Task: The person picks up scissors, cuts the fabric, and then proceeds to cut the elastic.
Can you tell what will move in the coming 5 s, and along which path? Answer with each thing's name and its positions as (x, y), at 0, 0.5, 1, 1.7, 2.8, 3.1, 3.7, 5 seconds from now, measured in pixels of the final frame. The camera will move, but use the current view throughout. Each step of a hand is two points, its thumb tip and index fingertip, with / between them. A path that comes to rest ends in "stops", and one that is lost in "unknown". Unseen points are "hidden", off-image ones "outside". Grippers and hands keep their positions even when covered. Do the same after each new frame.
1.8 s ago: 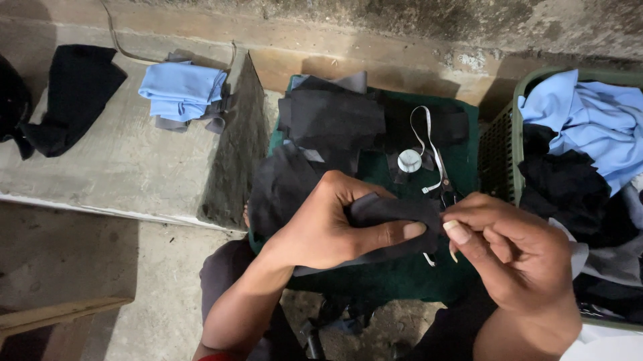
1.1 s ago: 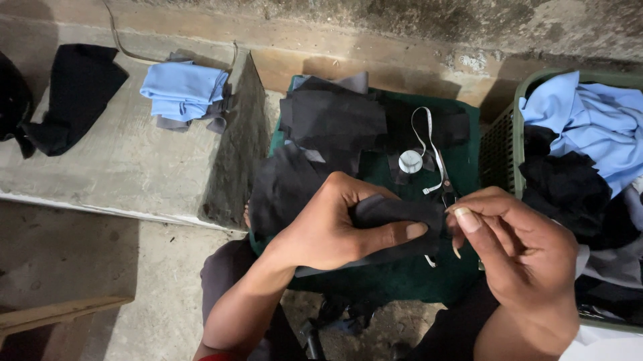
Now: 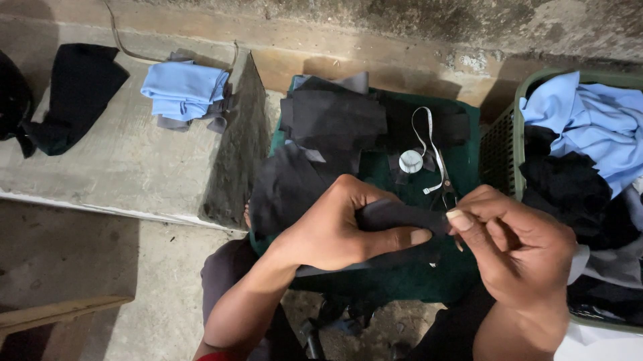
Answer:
dark grey fabric piece: (398, 223) (396, 221) (397, 222) (397, 223) (398, 226) (391, 209) (409, 212) (424, 219)
left hand: (424, 238)/(414, 242) (422, 228)/(393, 244) (418, 216)/(396, 237) (418, 219)/(412, 233) (425, 222)/(375, 243) (413, 208)/(403, 216) (399, 182)/(398, 156) (448, 223)/(422, 189)
right hand: (452, 214)/(456, 225) (471, 195)/(479, 188) (448, 224)/(444, 219) (447, 237)/(447, 213) (481, 199)/(481, 209) (458, 221)/(449, 203) (456, 217)/(459, 228) (483, 206)/(479, 202)

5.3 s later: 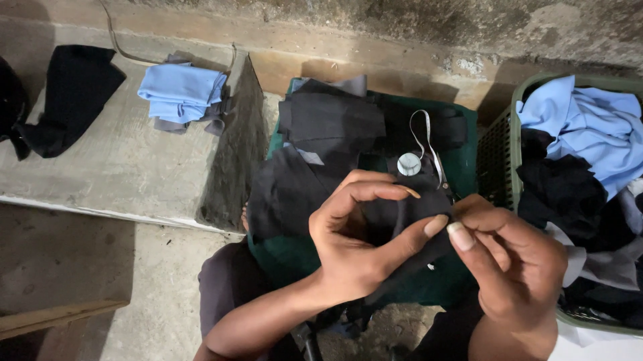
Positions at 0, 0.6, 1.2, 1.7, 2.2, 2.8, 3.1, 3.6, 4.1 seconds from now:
dark grey fabric piece: (412, 219) (421, 224) (420, 224) (421, 220) (423, 220) (417, 216) (417, 216) (420, 217) (424, 223)
left hand: (438, 222)/(406, 194) (450, 245)/(434, 202) (447, 242)/(435, 197) (447, 238)/(438, 193) (448, 240)/(442, 195) (442, 234)/(434, 188) (442, 234)/(434, 188) (444, 237)/(436, 189) (450, 243)/(442, 196)
right hand: (460, 230)/(455, 237) (478, 235)/(469, 227) (472, 235)/(467, 227) (474, 237)/(471, 229) (516, 206)/(514, 211) (464, 231)/(462, 223) (469, 230)/(464, 220) (484, 229)/(477, 201) (481, 211)/(483, 217)

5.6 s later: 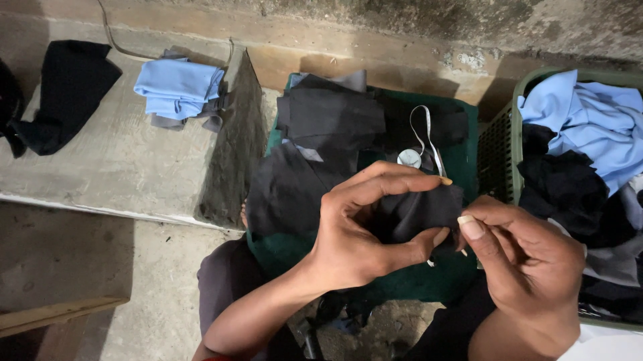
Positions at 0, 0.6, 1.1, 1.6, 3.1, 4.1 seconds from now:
right hand: (465, 222)/(460, 220) (486, 209)/(478, 205) (479, 216)/(477, 190) (493, 196)/(488, 204) (477, 217)/(467, 221) (477, 213)/(468, 215)

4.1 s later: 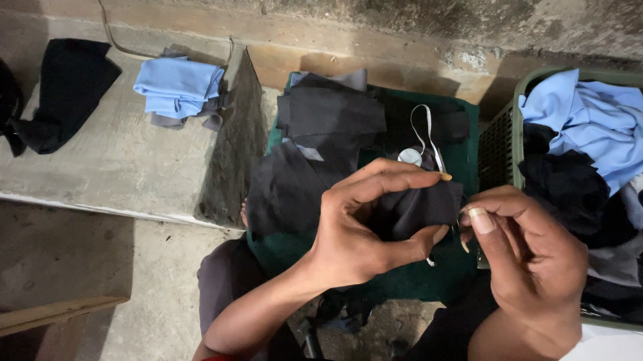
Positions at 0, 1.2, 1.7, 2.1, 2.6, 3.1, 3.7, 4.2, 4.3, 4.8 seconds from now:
dark grey fabric piece: (418, 209) (414, 207) (415, 207) (415, 207) (418, 209) (419, 209) (426, 214) (409, 200) (408, 200) (417, 210)
left hand: (444, 231)/(438, 179) (444, 226)/(434, 175) (442, 226)/(432, 175) (443, 227)/(433, 176) (444, 228)/(435, 176) (447, 231)/(438, 178) (448, 235)/(444, 184) (434, 218)/(423, 167) (433, 215)/(420, 165) (436, 222)/(441, 179)
right hand: (479, 213)/(469, 215) (478, 202)/(485, 189) (463, 222)/(460, 220) (462, 223)/(457, 222) (466, 221)/(462, 220) (470, 223)/(466, 212) (491, 205)/(486, 219) (510, 191)/(505, 203) (490, 194)/(495, 199) (453, 218)/(462, 200)

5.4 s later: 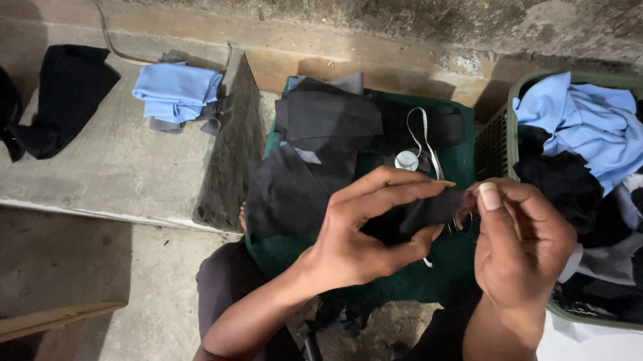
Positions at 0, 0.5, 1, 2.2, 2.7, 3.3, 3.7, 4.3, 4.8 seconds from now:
dark grey fabric piece: (414, 215) (391, 215) (402, 205) (372, 202) (371, 197) (342, 219) (342, 218) (359, 215) (368, 202)
small thread snips: (427, 262) (427, 262) (427, 262) (427, 262) (427, 262) (424, 244) (425, 240) (485, 252) (489, 238)
left hand: (438, 228)/(443, 187) (410, 199)/(400, 168) (393, 249)/(405, 230) (398, 220)/(374, 214) (399, 212)/(355, 196) (385, 228)/(307, 216) (383, 222)/(307, 217) (402, 225)/(346, 222) (395, 214)/(345, 222)
right hand: (488, 192)/(481, 191) (493, 218)/(446, 222) (429, 218)/(422, 219) (417, 203)/(414, 193) (448, 179)/(430, 157) (414, 240)/(430, 238) (421, 241)/(430, 247) (465, 229)/(460, 230) (418, 199)/(419, 208)

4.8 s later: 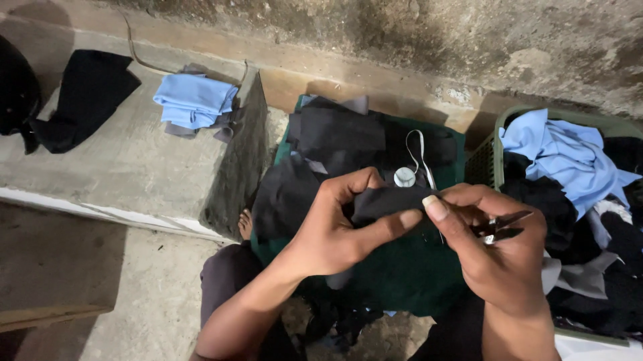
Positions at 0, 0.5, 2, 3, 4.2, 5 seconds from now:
dark grey fabric piece: (388, 206) (385, 188) (406, 197) (399, 186) stops
small thread snips: (500, 227) (507, 218) (484, 209) (456, 211) stops
left hand: (414, 214)/(371, 219) (420, 190)/(374, 184) (438, 209)/(392, 197) (429, 198)/(373, 184) stops
right hand: (430, 206)/(430, 214) (443, 192)/(442, 199) (448, 203)/(448, 208) (468, 210)/(477, 248) (463, 214)/(464, 244) (463, 205)/(471, 247)

